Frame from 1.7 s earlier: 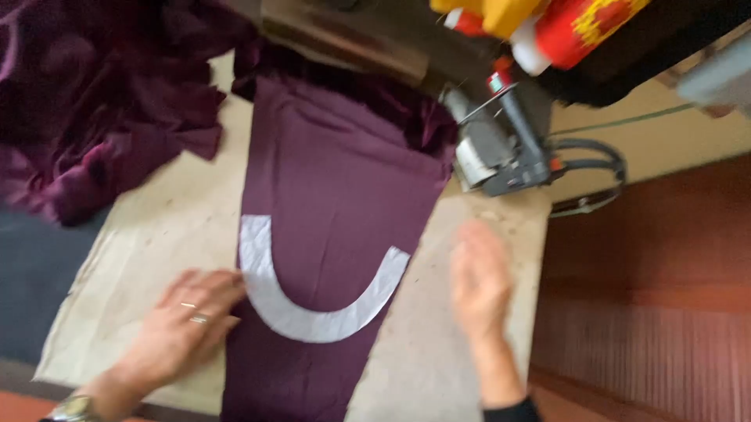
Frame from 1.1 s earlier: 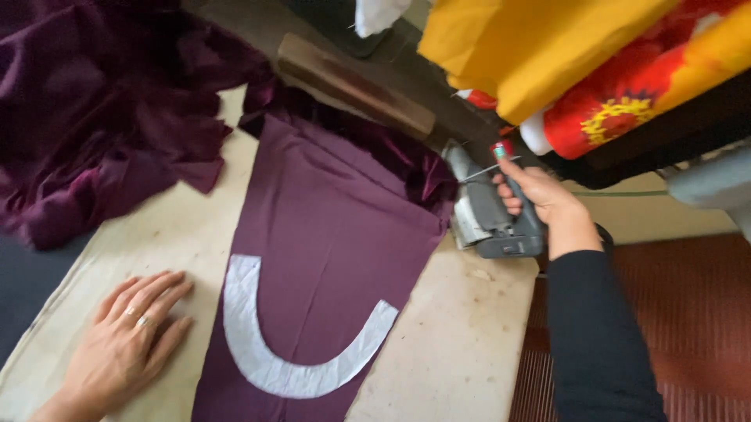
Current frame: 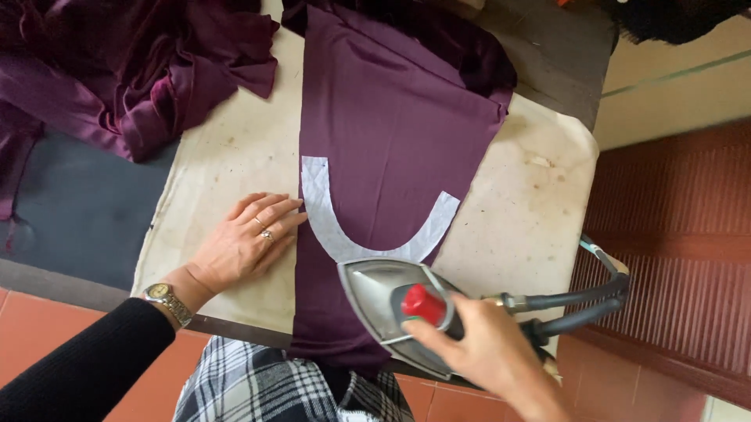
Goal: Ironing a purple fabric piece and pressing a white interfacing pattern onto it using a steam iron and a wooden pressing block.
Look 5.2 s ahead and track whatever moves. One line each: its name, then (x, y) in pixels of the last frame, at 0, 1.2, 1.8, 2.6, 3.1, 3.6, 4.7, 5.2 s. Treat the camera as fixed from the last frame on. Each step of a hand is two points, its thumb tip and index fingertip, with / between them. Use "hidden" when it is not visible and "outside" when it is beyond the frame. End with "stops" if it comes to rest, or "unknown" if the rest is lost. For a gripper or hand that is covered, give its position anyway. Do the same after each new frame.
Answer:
steam iron with red button: (440, 322) (462, 344) (394, 302) (394, 298) (429, 357) (364, 301) (321, 225) (313, 204)
left hand: (295, 236)/(309, 213) (312, 373)/(329, 361) (287, 210)/(307, 194) (295, 206)/(310, 191) (293, 205)/(309, 190) (263, 157)/(274, 142) (275, 115)/(273, 122) (249, 105)/(253, 121)
right hand: (407, 329)/(422, 325) (446, 333)/(465, 351) (360, 304)/(393, 310) (357, 302)/(398, 312) (407, 361)/(436, 371) (363, 292)/(384, 323) (317, 220)/(332, 251) (300, 181)/(336, 217)

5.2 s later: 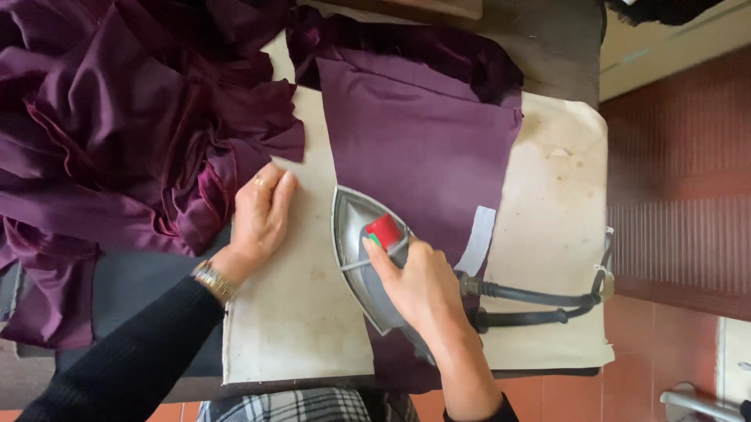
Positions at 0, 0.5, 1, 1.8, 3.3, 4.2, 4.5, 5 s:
steam iron with red button: (387, 270) (463, 360) (493, 342) (519, 312) (534, 270) (522, 232) (506, 255) (504, 247)
left hand: (286, 175)/(291, 188) (252, 254)/(255, 269) (258, 252)/(249, 274) (260, 250)/(257, 265) (263, 250)/(259, 266) (265, 252)/(258, 275) stops
right hand: (364, 246)/(395, 264) (434, 365)/(466, 367) (466, 353)/(500, 341) (492, 316)/(521, 318) (520, 257)/(553, 271) (558, 246)/(540, 229) (541, 265)/(523, 266) (531, 248)/(527, 250)

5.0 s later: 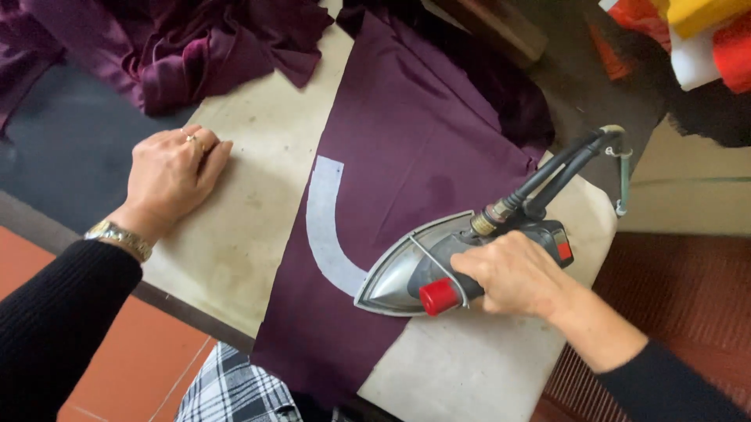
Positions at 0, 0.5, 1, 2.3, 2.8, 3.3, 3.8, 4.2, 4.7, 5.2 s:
wooden pressing block: (490, 23) (490, 23) (490, 23) (490, 23) (490, 23) (440, 8) (178, 205) (158, 195) stops
left hand: (226, 140)/(205, 162) (231, 145)/(208, 159) (231, 144)/(207, 156) (263, 118)/(246, 131) (439, 6)/outside (432, 45)/outside (204, 219)/(188, 197) (182, 221)/(162, 175) (218, 195)/(163, 168) (219, 194)/(164, 166)
right hand: (487, 283)/(481, 279) (478, 294)/(475, 280) (465, 295)/(469, 277) (471, 276)/(475, 274) unknown

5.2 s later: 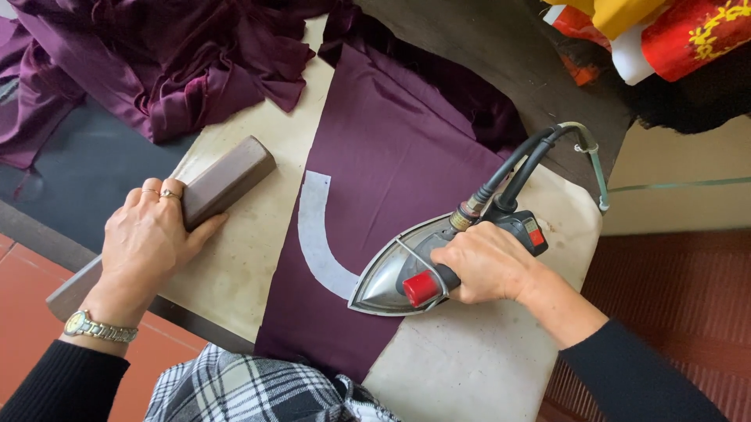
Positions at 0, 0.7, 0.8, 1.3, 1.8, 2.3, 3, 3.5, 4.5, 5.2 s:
steam iron with red button: (444, 265) (444, 265) (444, 266) (444, 266) (445, 265) (445, 265) (445, 265) (475, 257) (358, 273) (366, 266)
wooden pressing block: (168, 223) (168, 223) (167, 224) (168, 224) (168, 224) (168, 223) (169, 223) (168, 225) (174, 208) (418, 196)
left hand: (223, 220)/(174, 198) (222, 220)/(174, 199) (222, 219)/(174, 200) (222, 220)/(174, 199) (222, 220)/(174, 197) (221, 220)/(174, 200) (223, 220)/(175, 201) (211, 231)/(172, 201) (193, 233)/(155, 215) (406, 213)/(433, 195)
right hand: (462, 283)/(461, 274) (463, 282)/(462, 273) (463, 282)/(462, 273) (461, 283)/(460, 273) (461, 283)/(461, 275) (460, 283)/(460, 275) (463, 282)/(464, 275) (501, 273)/(497, 270) (340, 280)/(364, 258) (553, 298)/(541, 297)

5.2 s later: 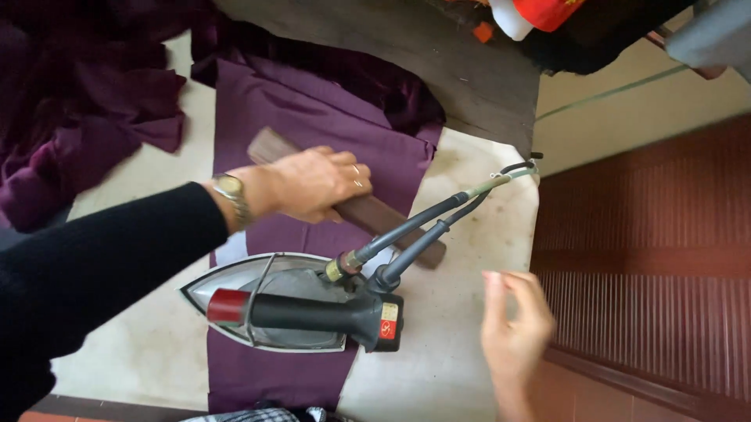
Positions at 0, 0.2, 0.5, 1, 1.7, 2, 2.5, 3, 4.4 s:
steam iron with red button: (296, 305) (296, 305) (296, 305) (306, 298) (298, 306) (301, 307) (275, 322) (284, 309) (270, 308)
wooden pressing block: (349, 199) (361, 210) (360, 203) (377, 237) (398, 222) (400, 228) (402, 248) stops
left hand: (338, 222)/(360, 196) (343, 221)/(367, 191) (367, 309)/(356, 298) (374, 320)/(366, 312) (371, 326)/(359, 320) (375, 325)/(362, 317) (339, 323)/(340, 313) (163, 216)/(150, 224) (162, 213)/(146, 229)
right hand: (493, 276)/(483, 277) (412, 256)/(422, 226) (393, 245)/(392, 204) (407, 285)/(406, 246) (413, 264)/(429, 217) (409, 269)/(428, 246) (449, 279)/(452, 294) (256, 325)/(301, 299) (249, 327)/(299, 299)

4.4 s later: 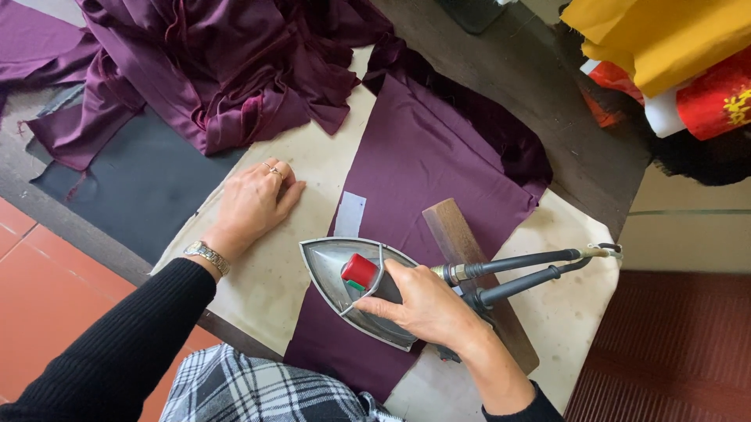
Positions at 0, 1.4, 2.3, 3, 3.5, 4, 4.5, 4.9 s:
steam iron with red button: (385, 293) (386, 292) (383, 294) (377, 235) (365, 220) (384, 240) (382, 235) (379, 236)
wooden pressing block: (480, 285) (480, 285) (480, 285) (480, 285) (480, 285) (480, 284) (512, 295) (506, 319)
left hand: (303, 183)/(285, 191) (303, 185)/(287, 186) (300, 182)/(283, 189) (267, 159)/(268, 174) (263, 160)/(263, 175) (323, 168)/(320, 180) (452, 212)/(429, 216) (452, 210)/(421, 216)
right hand: (354, 303)/(403, 296) (362, 302)/(384, 293) (358, 297)/(403, 298) (369, 211)/(393, 228) (346, 207)/(378, 203) (488, 319)/(514, 295) (511, 324)/(534, 292) (529, 333)/(514, 299)

